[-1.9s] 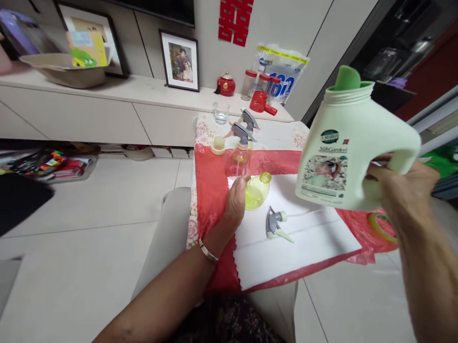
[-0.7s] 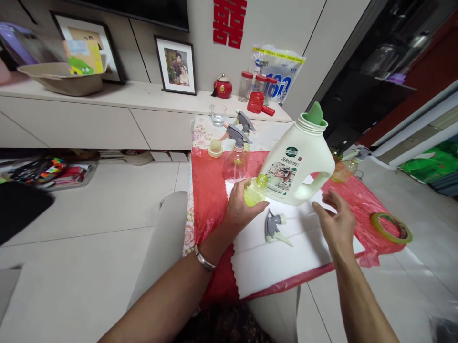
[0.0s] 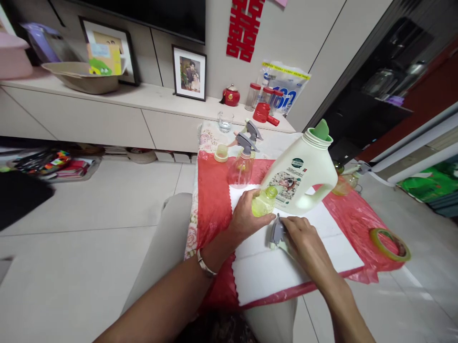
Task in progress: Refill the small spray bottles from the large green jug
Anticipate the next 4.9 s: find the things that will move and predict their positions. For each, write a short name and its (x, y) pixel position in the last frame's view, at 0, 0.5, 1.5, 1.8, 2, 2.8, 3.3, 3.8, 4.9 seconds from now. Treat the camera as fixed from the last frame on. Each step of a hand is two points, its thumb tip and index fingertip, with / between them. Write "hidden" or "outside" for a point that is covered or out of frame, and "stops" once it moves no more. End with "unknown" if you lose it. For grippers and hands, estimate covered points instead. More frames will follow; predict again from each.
yellow spray bottle body: (263, 202) (264, 202) (265, 202) (264, 202) (264, 202) (265, 203) (261, 207) (262, 205) (269, 219)
grey and green spray head: (278, 233) (403, 200) (294, 187) (290, 187) (287, 188) (285, 190) (277, 193) (276, 192) (273, 191)
left hand: (271, 215)/(261, 191) (271, 217)/(262, 192) (274, 218)/(262, 192) (274, 218)/(263, 193) (275, 218)/(263, 193) (275, 216)/(264, 192) (268, 208)/(267, 186) (269, 209)/(270, 186) (283, 202)/(271, 190)
right hand: (288, 230)/(280, 219) (353, 193)/(375, 180) (282, 192)/(287, 178) (277, 195)/(282, 182) (275, 196)/(279, 183) (273, 198)/(277, 183) (271, 200)/(275, 186) (272, 202)/(272, 187) (271, 202)/(277, 191)

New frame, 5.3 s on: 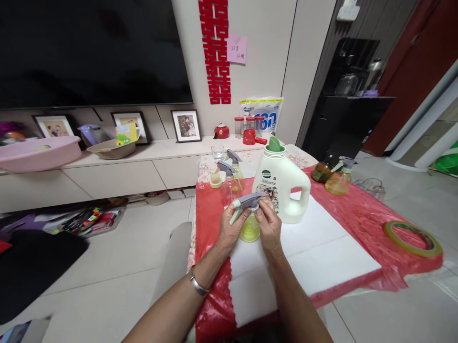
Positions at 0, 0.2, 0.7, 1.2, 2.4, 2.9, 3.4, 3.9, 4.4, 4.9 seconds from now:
right hand: (258, 210)/(254, 201) (255, 210)/(253, 204) (252, 213)/(257, 203) (251, 216)/(255, 203) (255, 209)/(254, 203) (249, 213)/(252, 201) (254, 212)/(256, 204) stops

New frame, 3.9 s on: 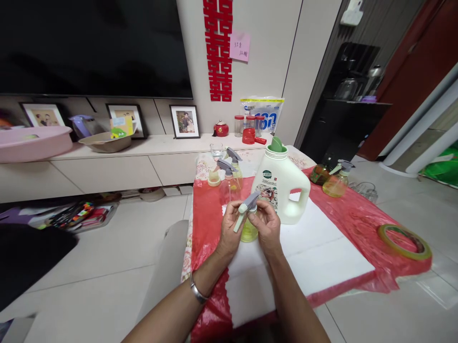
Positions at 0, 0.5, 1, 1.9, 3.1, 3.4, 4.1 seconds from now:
yellow spray bottle body: (248, 230) (248, 229) (249, 229) (249, 231) (252, 226) (254, 223) (276, 218)
grey and green spray head: (250, 203) (247, 200) (248, 198) (250, 198) (260, 196) (261, 198) (311, 179)
left hand: (251, 212)/(245, 205) (244, 208)/(246, 201) (247, 210)/(245, 207) (247, 209)/(245, 204) (237, 211)/(244, 209) (237, 214)/(244, 211) (247, 214)/(265, 216)
right hand: (251, 214)/(253, 202) (250, 213)/(252, 206) (252, 212)/(250, 205) (251, 213)/(251, 203) (246, 211)/(254, 201) (235, 216)/(247, 208) (268, 221)/(277, 187)

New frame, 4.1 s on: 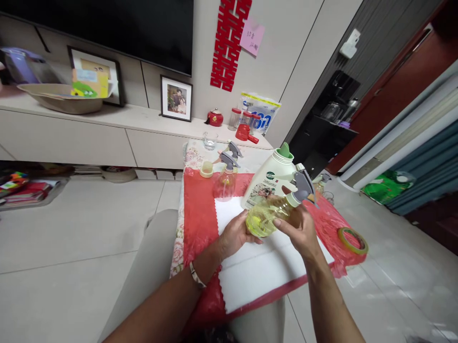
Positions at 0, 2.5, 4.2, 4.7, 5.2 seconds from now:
yellow spray bottle body: (266, 216) (327, 204) stops
grey and green spray head: (303, 186) (344, 188) stops
pink spray bottle body: (225, 184) (225, 184) (258, 229) (258, 245) (258, 264)
grey and pink spray head: (228, 161) (228, 161) (246, 185) (251, 200) (240, 212)
left hand: (248, 210)/(262, 214) (258, 220)/(262, 215) (271, 244)/(251, 210) (250, 220)/(261, 210) (248, 226)/(255, 214)
right hand: (275, 219)/(282, 189) (333, 202)/(340, 201) (260, 257)/(278, 226) unknown

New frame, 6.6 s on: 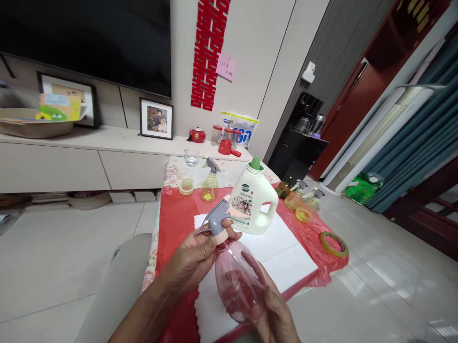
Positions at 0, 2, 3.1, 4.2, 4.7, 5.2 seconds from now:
large green detergent jug: (251, 200) (251, 200) (259, 198) (310, 226) (304, 230) (306, 228)
pink spray bottle body: (239, 280) (244, 242) (225, 231) stops
grey and pink spray head: (218, 219) hidden (182, 210) stops
right hand: (270, 288)/(245, 255) (249, 256)/(255, 233) (268, 205)/(269, 205) (321, 213)/(326, 206) (318, 215)/(322, 209) (321, 214)/(321, 205)

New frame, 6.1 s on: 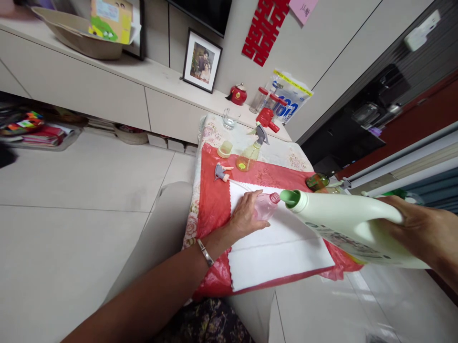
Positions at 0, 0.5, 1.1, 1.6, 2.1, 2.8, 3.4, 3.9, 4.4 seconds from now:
large green detergent jug: (351, 227) (351, 227) (354, 224) (355, 223) (357, 222) stops
right hand: (381, 220)/(378, 210) (380, 217)/(376, 208) (382, 216)/(380, 206) (378, 218)/(376, 202) (381, 214)/(378, 200) (382, 212)/(381, 200) (383, 211)/(383, 200) (383, 212)/(383, 199) (381, 212)/(378, 197)

